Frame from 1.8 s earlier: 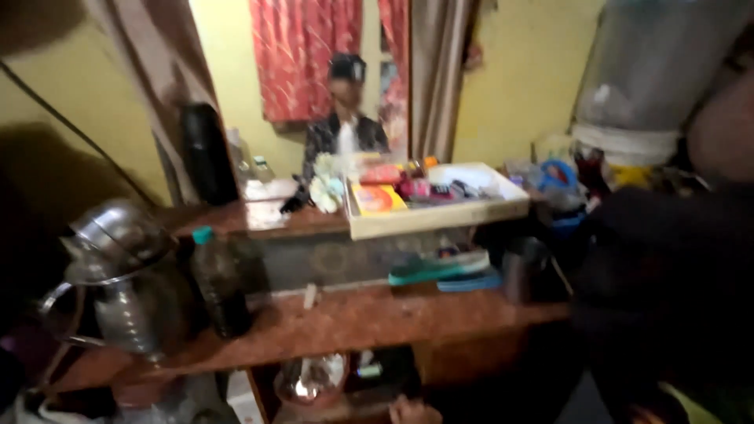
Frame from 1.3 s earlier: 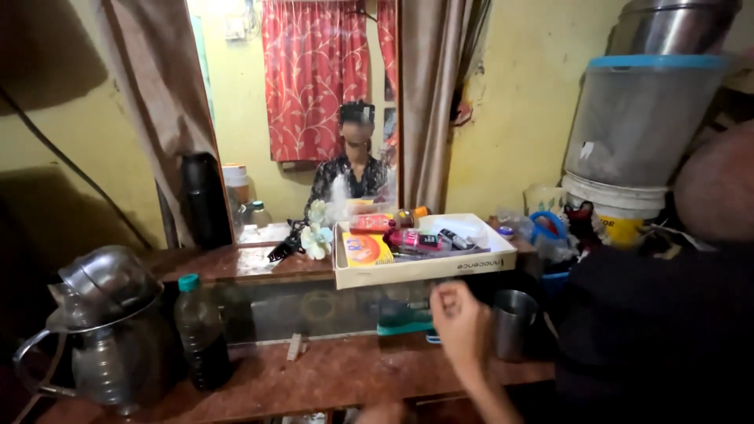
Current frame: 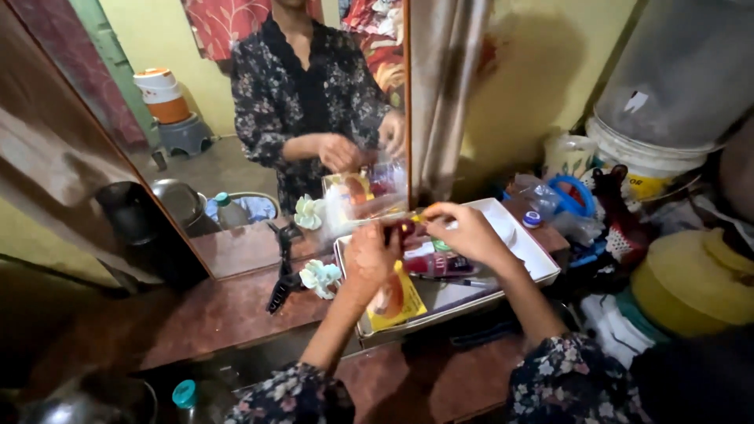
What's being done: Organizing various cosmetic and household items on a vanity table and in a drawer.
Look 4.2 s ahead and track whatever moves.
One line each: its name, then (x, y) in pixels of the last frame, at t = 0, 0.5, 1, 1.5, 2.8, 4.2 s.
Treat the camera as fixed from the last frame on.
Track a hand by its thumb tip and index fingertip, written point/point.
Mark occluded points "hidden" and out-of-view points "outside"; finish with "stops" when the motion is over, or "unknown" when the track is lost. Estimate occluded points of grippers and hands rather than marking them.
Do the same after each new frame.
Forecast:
yellow R.J. bangle box: (394, 299) (394, 299) (399, 295) (400, 294) (421, 285) (385, 290)
left hand: (399, 235)/(394, 227) (381, 251)/(363, 225) (396, 324)/(434, 292) (391, 328)/(436, 297) (360, 298)/(360, 286) (319, 295)/(359, 264)
right hand: (427, 230)/(425, 213) (459, 192)/(452, 198) (460, 251)/(456, 237) (437, 259)/(443, 253) (455, 274)/(454, 285) (411, 277)/(421, 274)

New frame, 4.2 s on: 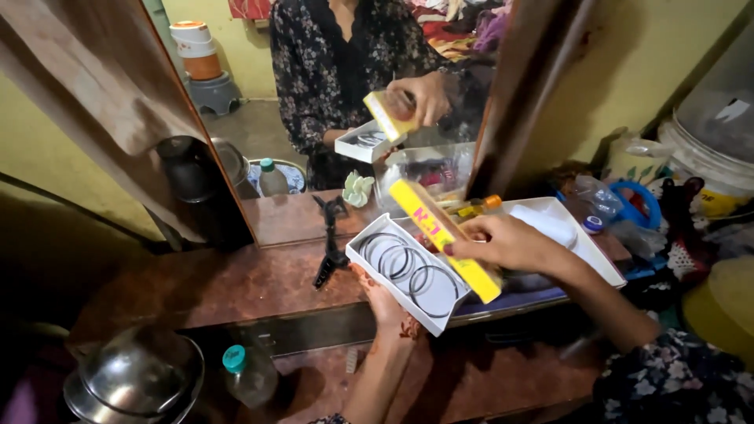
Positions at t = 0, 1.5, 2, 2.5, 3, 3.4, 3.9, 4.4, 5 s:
yellow R.J. bangle box: (422, 261) (425, 268) (529, 387) (461, 379) (395, 373) (393, 371) (404, 365) stops
small beige hair clip: (351, 359) (351, 359) (351, 359) (351, 359) (351, 359) (313, 311) (266, 250) (282, 239) (299, 243)
black claw hair clip: (330, 266) (330, 266) (330, 266) (330, 266) (330, 266) (330, 266) (330, 266) (330, 266) (323, 231)
left hand: (352, 259)/(394, 233) (388, 260)/(403, 247) (451, 401)/(462, 379) (397, 366)/(404, 365) (345, 366)/(329, 357) (336, 338)/(324, 336) (283, 244)/(268, 242) (288, 239)/(271, 232) (293, 249)/(287, 242)
right hand: (451, 252)/(457, 251) (475, 265)/(473, 267) (588, 420)/(563, 400) (497, 369)/(480, 378) (423, 340)/(431, 341) (424, 342)/(431, 339) (437, 361)/(445, 341) (396, 329)/(384, 315) (317, 267)/(316, 263)

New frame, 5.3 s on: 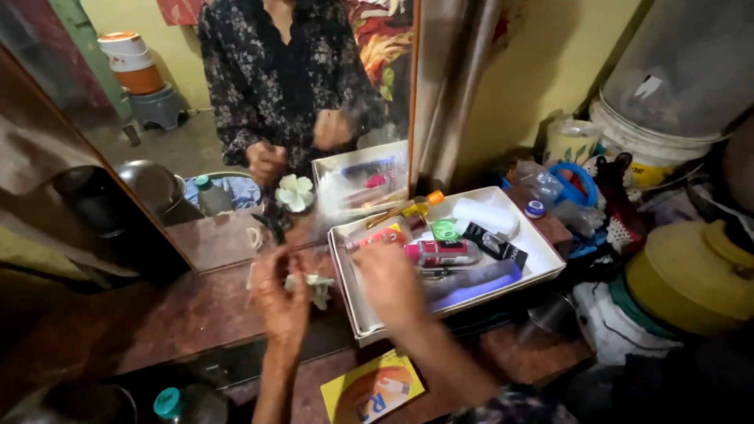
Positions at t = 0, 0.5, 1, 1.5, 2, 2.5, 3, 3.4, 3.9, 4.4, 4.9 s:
peach bottle with brown cap: (379, 239) (390, 241) (379, 237) (346, 231) (308, 254) (294, 261) (292, 252) (285, 252) (285, 253) (289, 262) (289, 262)
pink-capped spray bottle: (443, 253) (426, 253) (448, 237) (399, 225) (342, 241) (321, 247) (322, 245) (324, 229) (321, 226) (321, 237) (321, 237)
small square jewelry case: hidden hidden (424, 245) (424, 245) (424, 245) (414, 244) (417, 216) (355, 239) (350, 242) (345, 256) (312, 316)
pale green flower hair clip: (312, 289) (269, 406) stops
black claw hair clip: (267, 272) (247, 292) stops
left hand: (293, 262)/(290, 249) (380, 244)/(376, 229) (376, 257)/(366, 228) (362, 253)/(345, 236) (354, 269)/(338, 237) (324, 268)/(306, 239) (315, 274)/(303, 249) (313, 265)/(294, 243) (315, 266)/(284, 238) (277, 290)/(233, 272) (292, 326)/(291, 317)
right hand: (364, 268)/(357, 259) (443, 267)/(436, 237) (442, 257)/(449, 223) (390, 246)/(401, 213) (364, 252)/(354, 216) (404, 257)/(423, 233) (414, 232)/(418, 208) (363, 245)/(365, 220) (359, 249)/(361, 220) (350, 262)/(350, 230) (333, 306)/(328, 286)

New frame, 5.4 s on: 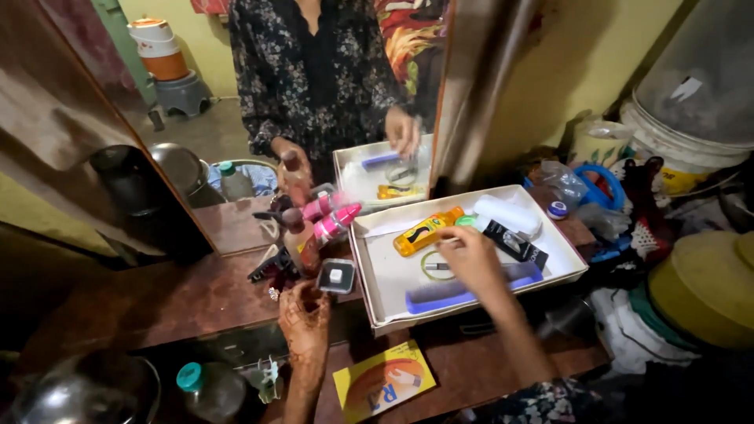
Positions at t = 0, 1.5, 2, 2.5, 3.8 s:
yellow oil bottle with orange cap: (425, 232) (425, 232) (425, 232) (425, 232) (413, 202)
black tube with white cap: (514, 244) (514, 244) (514, 244) (514, 244) (486, 219)
black and silver eyeliner pen: (438, 266) (228, 244) (193, 272) (191, 290) (239, 302)
thin green bangles: (438, 265) (255, 280) (207, 291) (208, 303) (208, 303)
left hand: (319, 299)/(311, 283) (261, 316)/(250, 306) (264, 353)/(243, 343) (261, 349)/(240, 337) (414, 227)/(400, 203)
right hand: (438, 247)/(438, 234) (264, 250)/(256, 242) (214, 274)/(216, 276) (213, 286)/(214, 282) (484, 239)/(494, 203)

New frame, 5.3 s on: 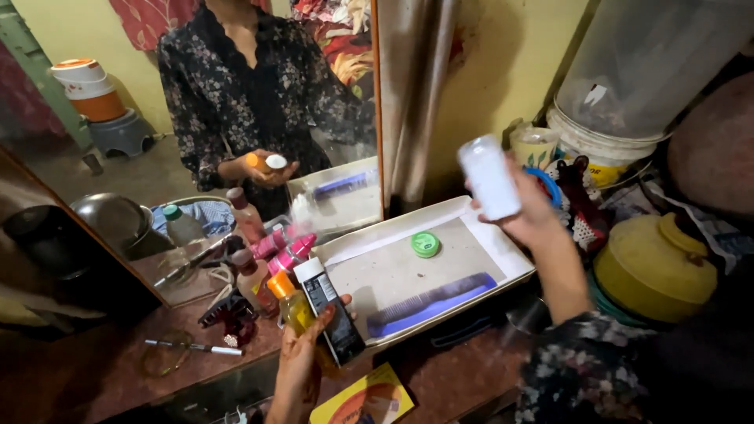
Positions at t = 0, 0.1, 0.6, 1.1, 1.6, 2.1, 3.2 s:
yellow oil bottle with orange cap: (296, 309) (297, 311) (292, 327) (292, 331) (302, 325) (308, 334) (289, 359)
black tube with white cap: (330, 313) (331, 317) (324, 338) (323, 338) (335, 338) (338, 343) (320, 369)
small round green jar: (425, 245) (425, 245) (425, 245) (425, 245) (425, 245) (432, 239) (339, 358)
white oblong plastic case: (490, 178) (500, 180) (555, 212) (524, 224) stops
left hand: (324, 311)/(324, 294) (325, 317)/(326, 300) (330, 337)/(326, 321) (324, 345)/(322, 324) (339, 337)/(332, 320) (350, 347)/(348, 330) (327, 372)/(343, 346)
right hand: (500, 165)/(476, 169) (520, 158)/(482, 165) (555, 201)/(552, 206) (539, 215)/(543, 225) (461, 229)/(458, 218) (425, 254)/(425, 221) (440, 308)/(424, 292)

